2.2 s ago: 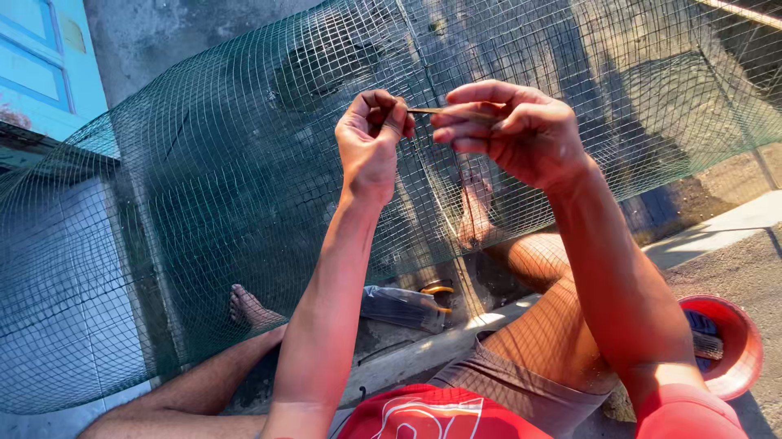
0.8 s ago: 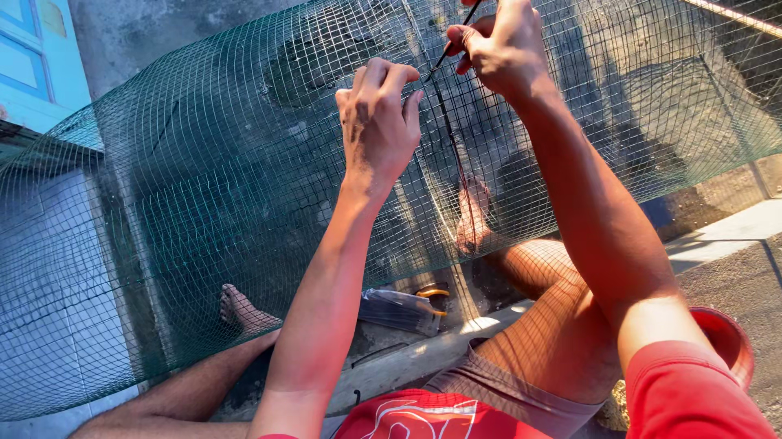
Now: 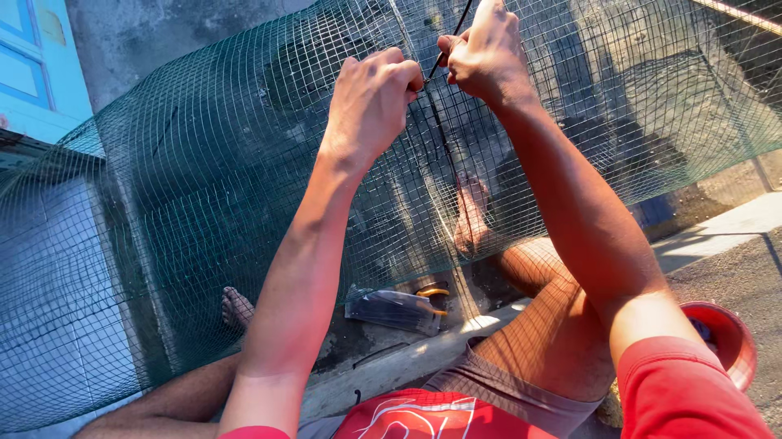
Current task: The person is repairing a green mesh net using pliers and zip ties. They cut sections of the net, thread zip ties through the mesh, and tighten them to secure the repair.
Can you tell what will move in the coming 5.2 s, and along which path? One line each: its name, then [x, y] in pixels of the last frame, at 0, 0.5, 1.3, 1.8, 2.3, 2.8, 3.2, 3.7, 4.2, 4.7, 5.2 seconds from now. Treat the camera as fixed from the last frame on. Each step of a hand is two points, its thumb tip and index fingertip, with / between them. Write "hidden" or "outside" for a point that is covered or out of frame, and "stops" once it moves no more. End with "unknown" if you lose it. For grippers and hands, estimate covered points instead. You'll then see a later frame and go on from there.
black zip tie: [450, 39] [454, 36] [434, 45] [430, 41] [429, 43] [428, 45] [434, 39] [429, 43] [427, 50] [422, 55] [420, 62]
left hand: [413, 87]/[413, 92] [414, 82]/[416, 79] [409, 47]/[407, 46] [423, 34]/[397, 15] [423, 40]/[401, 25] [422, 42]/[397, 42] [426, 39]/[408, 43] [426, 37]/[406, 39] [427, 39]/[421, 34] [421, 49]/[413, 48] [421, 42]/[409, 35]
right hand: [446, 37]/[461, 33] [444, 35]/[461, 28] [431, 44]/[430, 25] [434, 42]/[441, 37] [434, 45]/[431, 41] [430, 46]/[433, 44] [429, 41]/[437, 43] [429, 43]/[435, 42] [429, 46]/[431, 46] [422, 52]/[421, 49] [425, 50]/[421, 33]

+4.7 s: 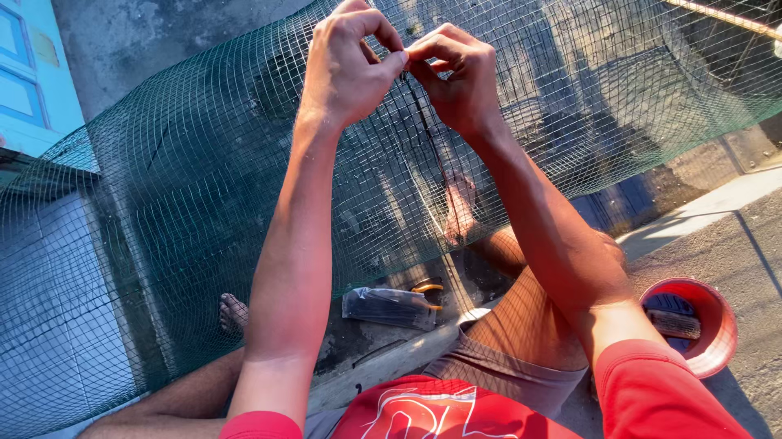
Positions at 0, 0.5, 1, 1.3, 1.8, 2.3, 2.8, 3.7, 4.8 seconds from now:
black zip tie: [406, 61] [404, 67] [401, 66] [407, 39] [420, 23] [424, 19] [427, 21] [429, 6] outside
left hand: [404, 55]/[397, 54] [404, 48]/[393, 43] [403, 37]/[395, 35] [410, 6]/[404, 4] [405, 71]/[400, 64] [407, 76]/[397, 78] [405, 82]/[397, 77] [420, 78]/[410, 69] [421, 77]/[412, 71]
right hand: [406, 58]/[405, 55] [408, 56]/[403, 40] [401, 72]/[407, 64] [402, 76]/[408, 64] [416, 44]/[423, 42] [421, 18]/[428, 22] [434, 8]/[438, 15] outside [432, 9]/outside

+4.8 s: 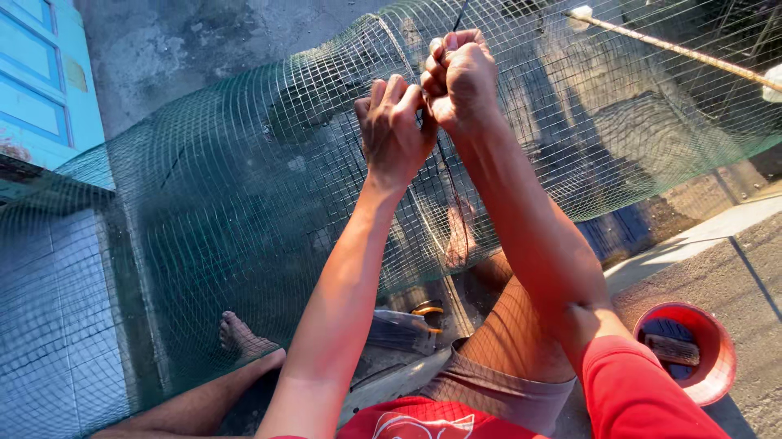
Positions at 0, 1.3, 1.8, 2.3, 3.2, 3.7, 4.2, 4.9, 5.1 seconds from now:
green wire mesh net: [354, 189] [267, 261] stops
small scissors: hidden hidden hidden hidden [525, 430] [555, 420] stops
left hand: [431, 106]/[423, 101] [232, 260]/[170, 227] [269, 347]/[220, 310] [245, 307]/[206, 280] [507, 359]/[503, 357] [535, 362]/[534, 357] [656, 397]/[650, 388] [655, 382]/[653, 369] [642, 389]/[640, 348]
right hand: [443, 45]/[455, 36] [444, 236]/[444, 240] [365, 327]/[369, 308] [345, 339]/[351, 314] [501, 419]/[519, 404] [625, 391]/[626, 400] [625, 392]/[629, 395] [696, 401]/[689, 411] [716, 358]/[711, 360]

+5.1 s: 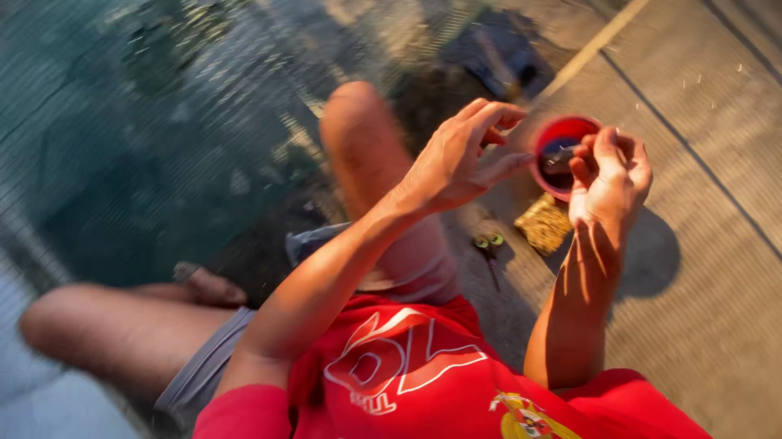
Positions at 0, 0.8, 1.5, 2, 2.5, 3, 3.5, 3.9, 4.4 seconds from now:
orange-handled needle-nose pliers: [375, 233] [375, 233] [366, 210] [365, 229] [330, 209] [131, 56] [175, 57] [218, 55] [179, 143]
thin piece of wire: hidden hidden hidden [367, 189] hidden hidden hidden hidden [204, 206]
left hand: [521, 160]/[514, 124] [189, 297]/[194, 289] [318, 258]/[320, 256] [310, 235]/[309, 235] [185, 203]/[190, 197] [188, 203]/[197, 199] [212, 235]/[211, 231] [216, 259]/[215, 256] [223, 258]/[209, 220]
right hand: [605, 135]/[602, 140] [275, 272]/[297, 275] [369, 217]/[373, 206] [376, 230]/[379, 228] [345, 211]/[342, 210] [151, 83]/[142, 55] [188, 94]/[168, 63] [210, 80]/[205, 61] [192, 191]/[173, 152]

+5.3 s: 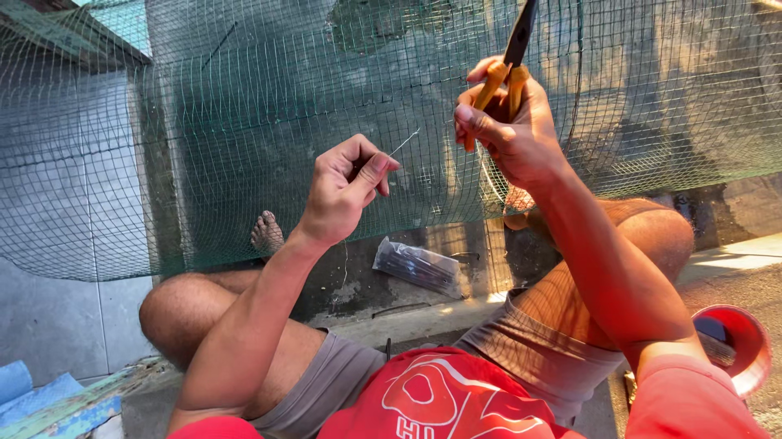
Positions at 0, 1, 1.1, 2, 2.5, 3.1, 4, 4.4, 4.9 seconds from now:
green wire mesh net: [367, 116] [367, 116] [367, 116] [392, 109] [391, 109] [378, 115] stops
orange-handled needle-nose pliers: [510, 67] [534, 61] [547, 57] [492, 57] [472, 68] [451, 48] [484, 72] [479, 72] [466, 83]
thin piece of wire: [393, 154] [468, 92] [478, 92] [445, 89] [436, 96] [426, 88] [437, 96] [435, 97] [429, 106]
left hand: [384, 158]/[388, 173] [378, 29]/[375, 2] [396, 22]/outside [407, 95]/[415, 52] [403, 101]/[408, 80] [403, 84]/[415, 80] [423, 96]/[420, 88] stops
right hand: [457, 113]/[467, 78] [483, 92]/[498, 65] [490, 91]/[508, 64] [449, 90]/[470, 67] [440, 97]/[461, 76] [430, 85]/[450, 56] [446, 100]/[468, 77] [440, 99]/[462, 76] [431, 107]/[453, 84]

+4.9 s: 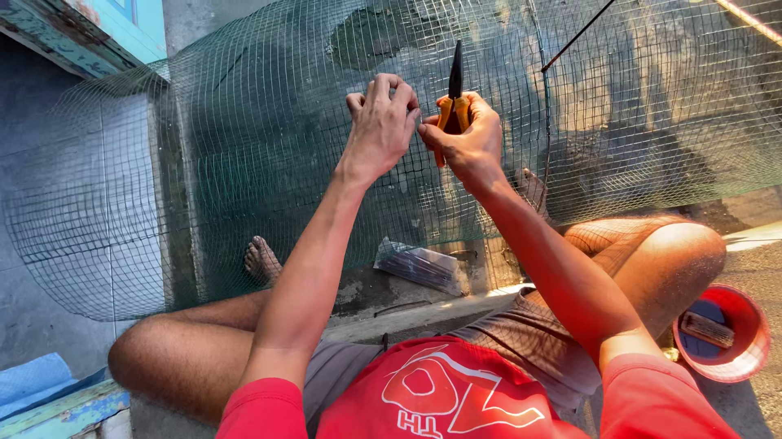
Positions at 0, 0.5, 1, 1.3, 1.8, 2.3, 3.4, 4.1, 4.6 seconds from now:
green wire mesh net: [376, 134] [383, 127] [398, 107] [388, 112] [385, 126] [389, 132] [381, 134] stops
orange-handled needle-nose pliers: [453, 101] [537, 144] [541, 180] [534, 188] [536, 191] [544, 196] [457, 158] [450, 162] [448, 153]
thin piece of wire: [420, 124] hidden hidden hidden hidden hidden [413, 174] [409, 160] [406, 162]
left hand: [417, 113]/[412, 107] [410, 109]/[412, 76] [398, 113]/[401, 69] [398, 128]/[397, 107] [405, 147]/[399, 133] [397, 147]/[395, 125] [392, 154]/[391, 143] [399, 154]/[396, 154] [390, 160]/[388, 157]
right hand: [423, 125]/[442, 103] [497, 157]/[520, 134] [510, 182]/[531, 169] [506, 191]/[521, 183] [510, 191]/[531, 188] [513, 196]/[537, 193] [424, 161]/[448, 152] [413, 166]/[439, 155] [415, 161]/[439, 151]

